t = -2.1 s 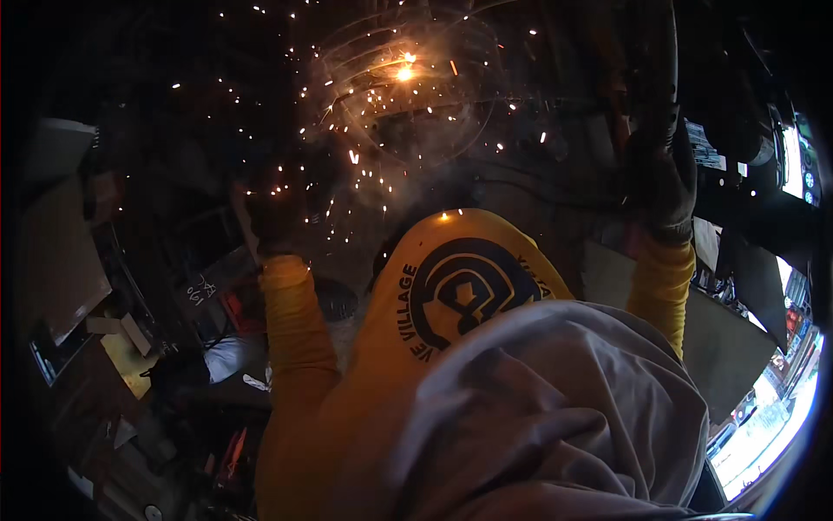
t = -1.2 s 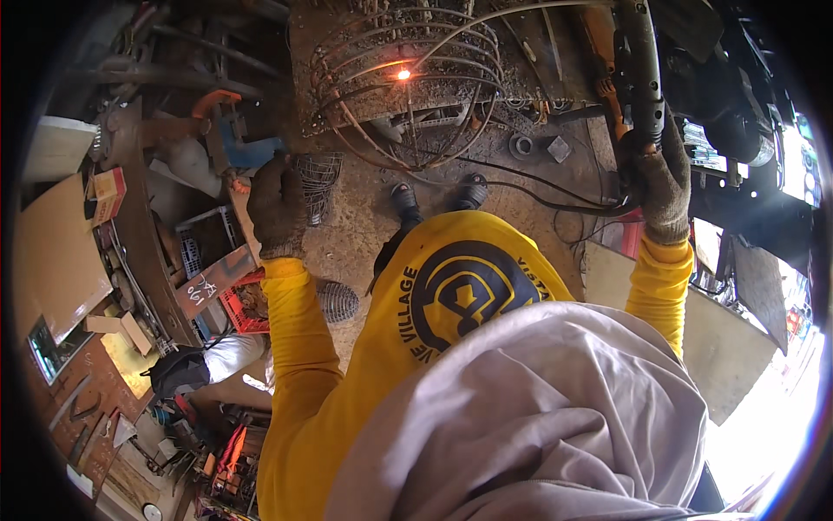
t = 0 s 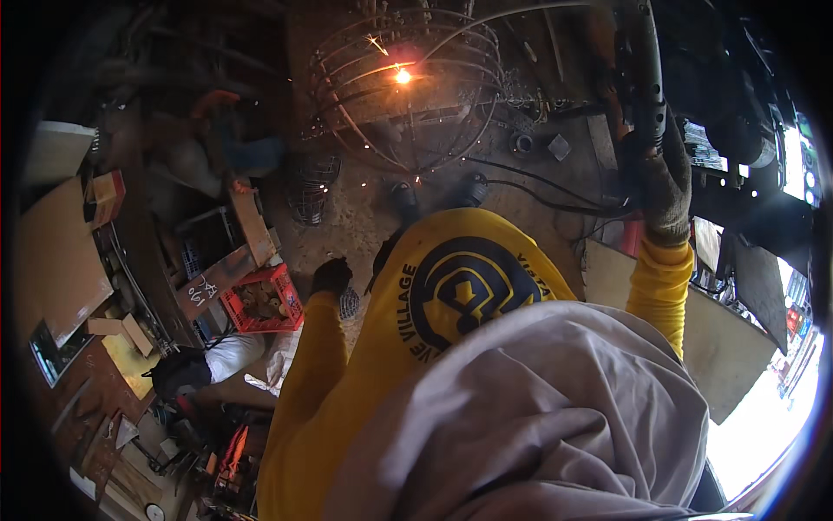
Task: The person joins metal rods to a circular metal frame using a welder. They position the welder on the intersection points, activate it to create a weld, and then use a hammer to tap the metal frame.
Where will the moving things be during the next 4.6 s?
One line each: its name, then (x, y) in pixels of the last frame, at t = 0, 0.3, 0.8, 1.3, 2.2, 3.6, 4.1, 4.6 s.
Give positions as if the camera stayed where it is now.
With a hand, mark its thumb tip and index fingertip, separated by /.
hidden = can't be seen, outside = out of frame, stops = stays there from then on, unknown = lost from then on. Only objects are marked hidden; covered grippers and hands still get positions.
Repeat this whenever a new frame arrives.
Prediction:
welding electrode holder: (646, 81) (642, 79) (639, 78) (650, 80) (639, 77) (663, 83) (649, 82) (673, 98)
left hand: (346, 272)/(344, 270) (350, 287)/(348, 286) (351, 284)/(349, 284) (350, 291)/(347, 289) (351, 286)/(349, 287) (352, 289)/(351, 287) (350, 285)/(351, 284) (359, 281)/(358, 282)
right hand: (649, 146)/(647, 100) (646, 144)/(641, 100) (646, 140)/(633, 106) (645, 147)/(658, 122) (643, 143)/(637, 100) (657, 147)/(655, 109) (646, 153)/(645, 110) (654, 176)/(653, 132)

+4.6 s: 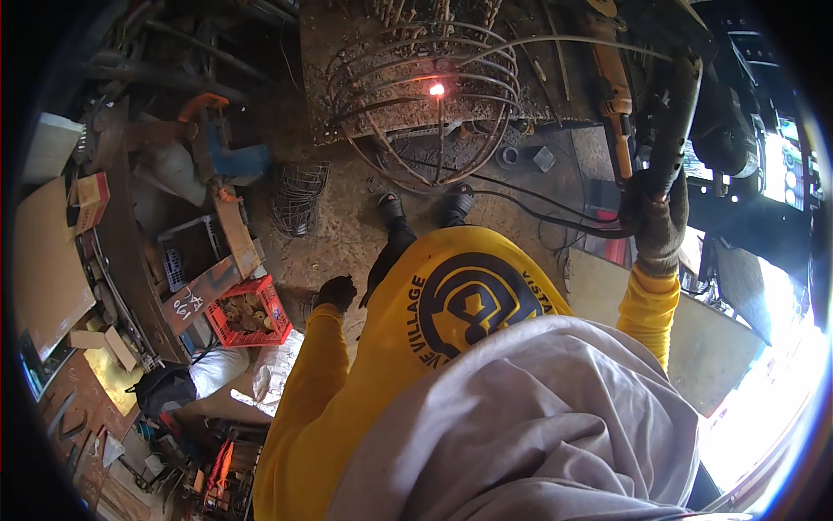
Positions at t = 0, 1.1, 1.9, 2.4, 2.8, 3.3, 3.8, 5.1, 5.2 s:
welding electrode holder: (674, 124) (711, 237) (744, 201) (750, 192) (737, 176) (737, 193) hidden hidden hidden
metal chipping hammer: (557, 52) (557, 52) (557, 52) (557, 52) (557, 52) (557, 52) (550, 25) (499, 96) (492, 100)
left hand: (349, 294)/(348, 295) (313, 297)/(309, 296) (330, 282)/(326, 283) (333, 286)/(331, 286) (345, 285)/(345, 285) (345, 279)/(345, 279) (350, 267)/(351, 264) (357, 125)/(349, 112) (358, 125)/(350, 113)
right hand: (656, 195)/(652, 153) (697, 238)/(706, 229) (728, 181)/(735, 189) (731, 177)/(736, 188) (728, 174)/(733, 185) (718, 175)/(731, 198) (550, 62)/(562, 61) (569, 187)/(557, 122) (568, 188)/(555, 126)

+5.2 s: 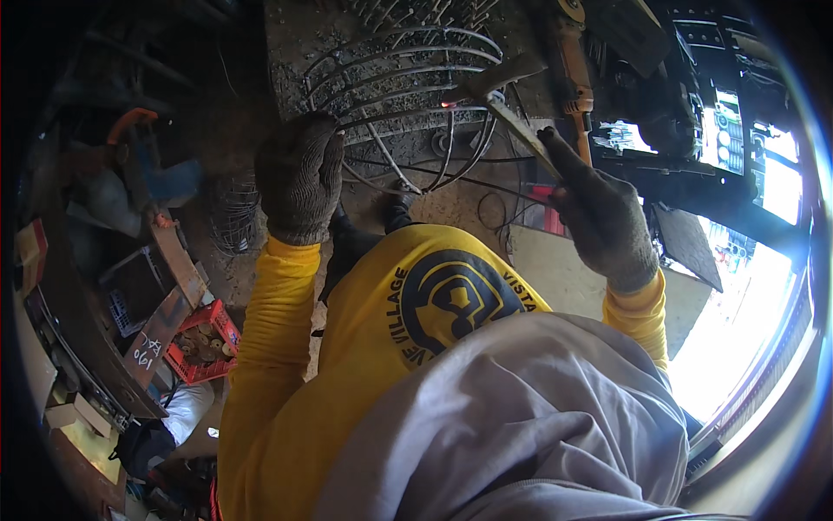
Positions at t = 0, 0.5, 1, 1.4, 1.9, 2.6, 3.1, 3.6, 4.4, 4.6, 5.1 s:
metal chipping hammer: (513, 119) (533, 106) (534, 108) (511, 111) (507, 112) (568, 87) (559, 97) (573, 125) (505, 160) (502, 152) (580, 103)
left hand: (340, 133)/(331, 120) (342, 134)/(332, 120) (310, 184)/(290, 182) (328, 191)/(311, 187) (344, 213)/(329, 206) (332, 211)/(315, 195) (339, 209)/(321, 190) (332, 211)/(318, 195) (321, 218)/(309, 199) stops
right hand: (563, 195)/(552, 138) (579, 192)/(568, 131) (584, 189)/(573, 130) (574, 185)/(558, 127) (572, 183)/(555, 127) (587, 171)/(581, 125) (570, 165)/(566, 143) (576, 180)/(571, 155) (550, 183)/(540, 143) (550, 178)/(540, 137) (566, 165)/(558, 138)

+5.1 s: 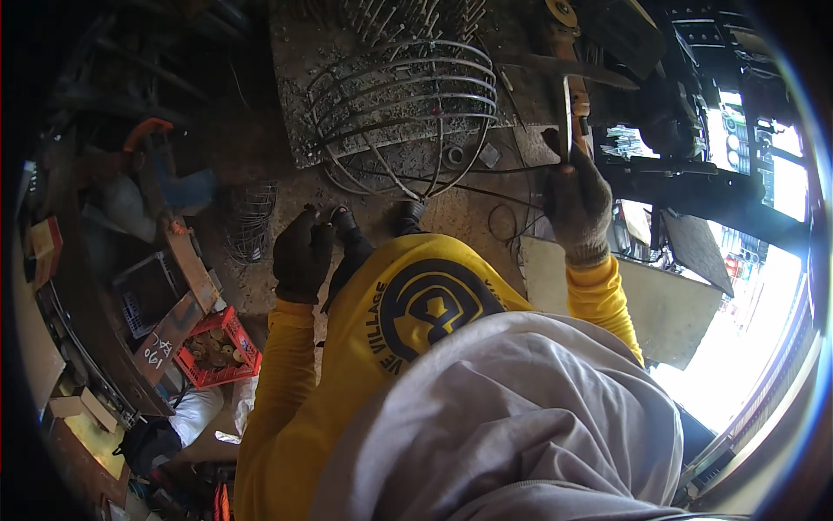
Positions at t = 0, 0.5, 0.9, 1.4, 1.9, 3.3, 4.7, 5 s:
metal chipping hammer: (566, 104) (562, 126) (551, 130) (576, 96) (524, 63) (519, 68) stops
left hand: (323, 226)/(312, 208) (321, 226)/(310, 208) (315, 230)/(304, 212) (316, 239)/(304, 220) (353, 245)/(341, 230) (417, 262)/(409, 247) (471, 195)/(454, 156) (463, 202)/(447, 160)
right hand: (557, 167)/(549, 141) (544, 182)/(523, 163) (526, 186)/(507, 170) (568, 140)/(560, 127) (510, 86)/(520, 70) (522, 160)/(514, 154) (481, 160)/(478, 116) (482, 161)/(474, 119)

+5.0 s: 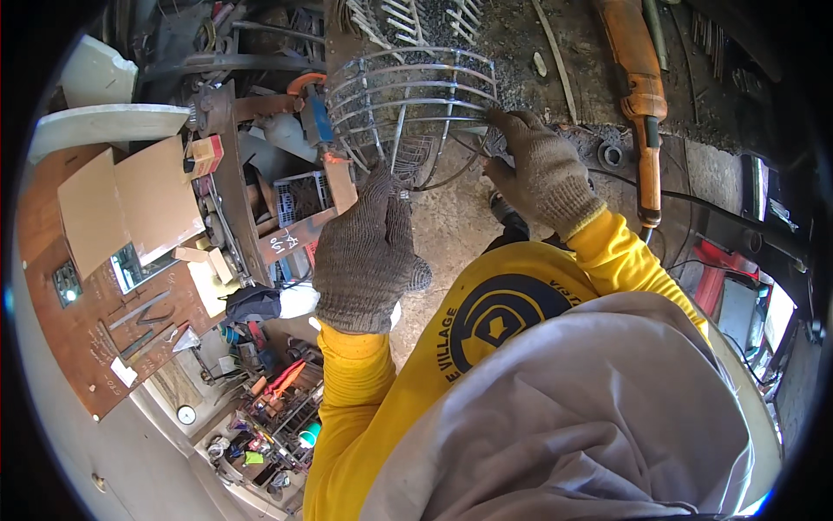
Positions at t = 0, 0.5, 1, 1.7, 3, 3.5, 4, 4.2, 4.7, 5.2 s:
short metal rod: (398, 130) (400, 137) (405, 143) (412, 143) (408, 143) (406, 140) (405, 142) stops
left hand: (397, 204)/(386, 164) (396, 203)/(382, 170) (402, 212)/(388, 185) (407, 209)/(389, 191) (404, 209)/(385, 194) stops
right hand: (495, 162)/(497, 113) (500, 170)/(497, 120) (503, 173)/(498, 120) (507, 175)/(503, 122) (518, 178)/(521, 125) (551, 200)/(548, 155) (579, 217)/(569, 174) (573, 222)/(563, 177) (582, 210)/(567, 163) (606, 197)/(594, 160)

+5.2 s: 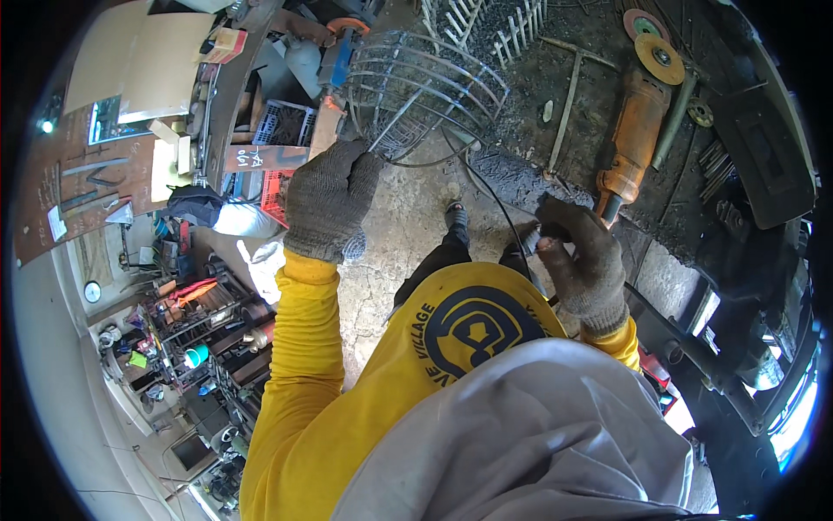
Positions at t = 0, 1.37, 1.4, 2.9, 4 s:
welding electrode holder: (709, 365) (723, 378) (725, 377) (695, 211) (626, 185)
left hand: (373, 160)/(363, 146) (382, 143)/(369, 144) (382, 147)/(370, 145) (369, 161)/(362, 146) (375, 158)/(363, 146)
right hand: (545, 239)/(550, 205) (711, 320)/(712, 335) (711, 322)/(712, 336) (655, 277)/(644, 230) (601, 250)/(596, 220)

